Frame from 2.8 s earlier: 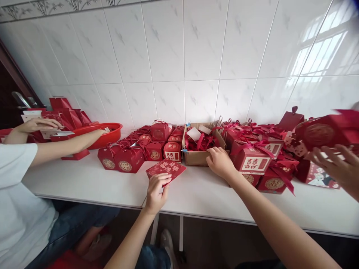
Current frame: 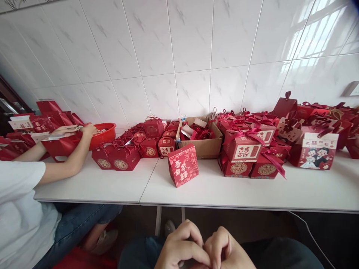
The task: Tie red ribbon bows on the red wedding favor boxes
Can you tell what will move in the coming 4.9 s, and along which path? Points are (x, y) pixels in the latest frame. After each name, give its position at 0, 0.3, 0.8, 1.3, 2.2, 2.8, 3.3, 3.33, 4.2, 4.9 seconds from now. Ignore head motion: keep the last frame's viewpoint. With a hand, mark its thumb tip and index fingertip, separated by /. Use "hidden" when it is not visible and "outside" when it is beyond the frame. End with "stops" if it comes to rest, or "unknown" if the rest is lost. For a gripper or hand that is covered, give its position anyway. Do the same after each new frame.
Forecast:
red floral gift box with gold characters: (183, 166) (183, 166) (185, 166) (209, 216) (213, 233) (219, 239) (222, 228) (221, 228) (200, 245) (205, 237)
short dark red ribbon strap: hidden hidden (224, 260) (221, 249) (213, 243) hidden hidden hidden (191, 236) (194, 236)
left hand: outside (207, 263)/outside (179, 159)/(168, 145) (200, 204)/(186, 182) (202, 223)/(205, 222) (213, 236)/(196, 206) (203, 225)/(202, 232) (202, 224)/(200, 232) (188, 235)/(192, 225) (191, 230)/(195, 229)
right hand: outside/(215, 266) outside/(209, 265) (229, 250)/(225, 240) (220, 227)/(227, 230) (215, 221)/(225, 198) (219, 217)/(232, 223) (229, 209)/(241, 216) (228, 209)/(240, 216) (199, 256)/(212, 254) (202, 249)/(216, 249)

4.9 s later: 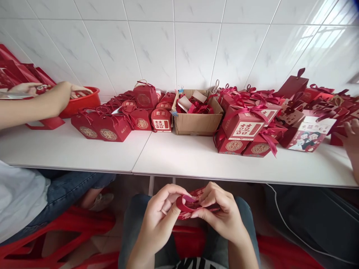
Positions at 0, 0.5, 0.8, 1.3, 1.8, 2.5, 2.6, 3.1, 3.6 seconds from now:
red floral gift box with gold characters: (196, 205) (197, 203) (197, 199) (193, 200) (194, 188) (182, 101) (180, 96) (172, 81) (174, 90)
short dark red ribbon strap: (185, 203) (186, 210) (186, 208) (188, 210) (186, 193) (183, 85) (180, 78) (178, 73) (178, 77)
left hand: (183, 199)/(187, 198) (188, 208)/(192, 207) (190, 207)/(194, 204) (189, 214)/(190, 198) (187, 194)/(188, 191) (185, 90)/(183, 85) (184, 82)/(181, 78) (180, 78)/(173, 72) (180, 79)/(172, 75)
right hand: (192, 214)/(205, 214) (193, 212)/(205, 211) (193, 206)/(202, 205) (195, 209)/(204, 211) (192, 188)/(201, 190) (184, 94)/(195, 98) (183, 88)/(193, 92) unknown

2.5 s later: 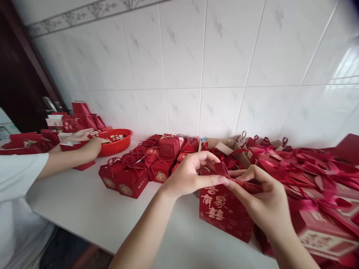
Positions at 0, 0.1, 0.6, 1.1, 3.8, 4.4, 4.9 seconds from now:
red floral gift box with gold characters: (225, 207) (222, 200) (212, 174) (210, 175) outside stops
short dark red ribbon strap: (222, 170) (219, 163) (215, 154) (212, 151) hidden hidden hidden
left hand: (227, 182)/(223, 171) (226, 174)/(221, 165) (219, 163)/(209, 150) (217, 157)/(206, 148) (172, 155)/(170, 152) (179, 147)/(157, 141) (172, 158)/(143, 127)
right hand: (223, 181)/(238, 188) (223, 175)/(236, 181) unknown

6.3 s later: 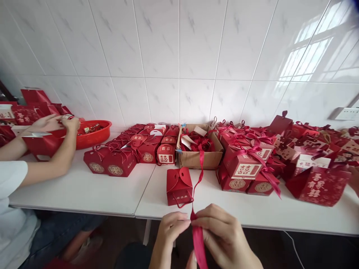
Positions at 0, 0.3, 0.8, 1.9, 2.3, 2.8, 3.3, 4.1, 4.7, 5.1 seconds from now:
small red favor box with cord handles: (179, 186) (179, 186) (179, 186) (189, 198) (187, 197) (186, 199) (186, 196) (186, 194) (188, 197) (188, 198)
long red satin ribbon: (195, 209) (193, 209) (197, 194) (201, 185) (202, 183) (203, 188) (202, 182) (211, 191) (204, 197) (204, 201)
left hand: (190, 245)/(187, 223) (187, 239)/(190, 250) (197, 232)/(189, 216) (187, 186)/(191, 178) (188, 179)/(193, 178) (189, 180)/(192, 181) (185, 161)/(186, 165) (172, 181)/(169, 180) (172, 183)/(167, 180) (177, 176)/(172, 189)
right hand: (199, 233)/(188, 231) (185, 265)/(186, 262) (198, 224)/(195, 229) (193, 181)/(195, 176) (192, 180)/(195, 178) (192, 179)/(195, 178) (191, 169)/(189, 173) (199, 159)/(202, 167) (181, 177)/(181, 183) (183, 183)/(184, 188)

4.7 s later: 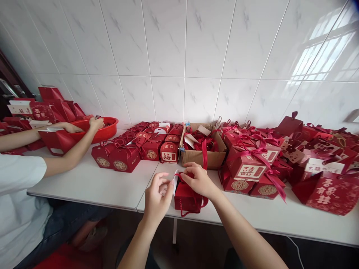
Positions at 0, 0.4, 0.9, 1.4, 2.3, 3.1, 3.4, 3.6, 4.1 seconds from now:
long red satin ribbon: (205, 196) (205, 199) (196, 179) (182, 177) (188, 177) (190, 177) stops
left hand: (173, 180)/(169, 177) (178, 173)/(173, 186) (166, 181)/(164, 188) (142, 183)/(140, 188) (165, 181)/(169, 182) (178, 140)/(180, 137) (181, 132)/(183, 130) (183, 129)/(186, 128) (183, 134)/(185, 136)
right hand: (182, 175)/(182, 181) (184, 181)/(186, 185) (200, 166)/(201, 171) (204, 171)/(204, 177) (213, 171)/(210, 169) (214, 142)/(213, 144) (213, 136)/(210, 141) (213, 133)/(210, 140) (213, 129)/(210, 136)

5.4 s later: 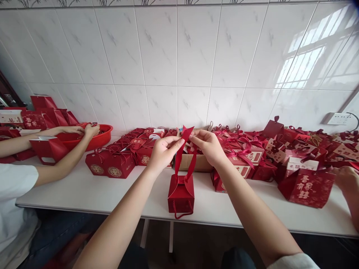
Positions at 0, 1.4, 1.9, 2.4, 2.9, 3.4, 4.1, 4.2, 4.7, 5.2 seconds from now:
long red satin ribbon: (181, 178) (182, 174) (184, 165) (183, 184) (182, 184) (182, 184) (183, 186) (183, 186) (188, 182) (186, 182)
left hand: (186, 140)/(187, 140) (182, 145)/(184, 151) (154, 166)/(155, 158) (144, 187)/(141, 192) (175, 186)/(173, 179) (176, 187)/(172, 177) (173, 180)/(166, 189) (174, 181)/(166, 189) (177, 175)/(177, 176) (183, 172)/(182, 174)
right hand: (188, 136)/(189, 139) (191, 145)/(183, 144) (219, 166)/(216, 167) (233, 194)/(234, 190) (188, 182)/(188, 175) (186, 184)/(189, 177) (195, 182)/(204, 192) (196, 183)/(203, 194) (195, 178)/(189, 175) (186, 179)/(185, 182)

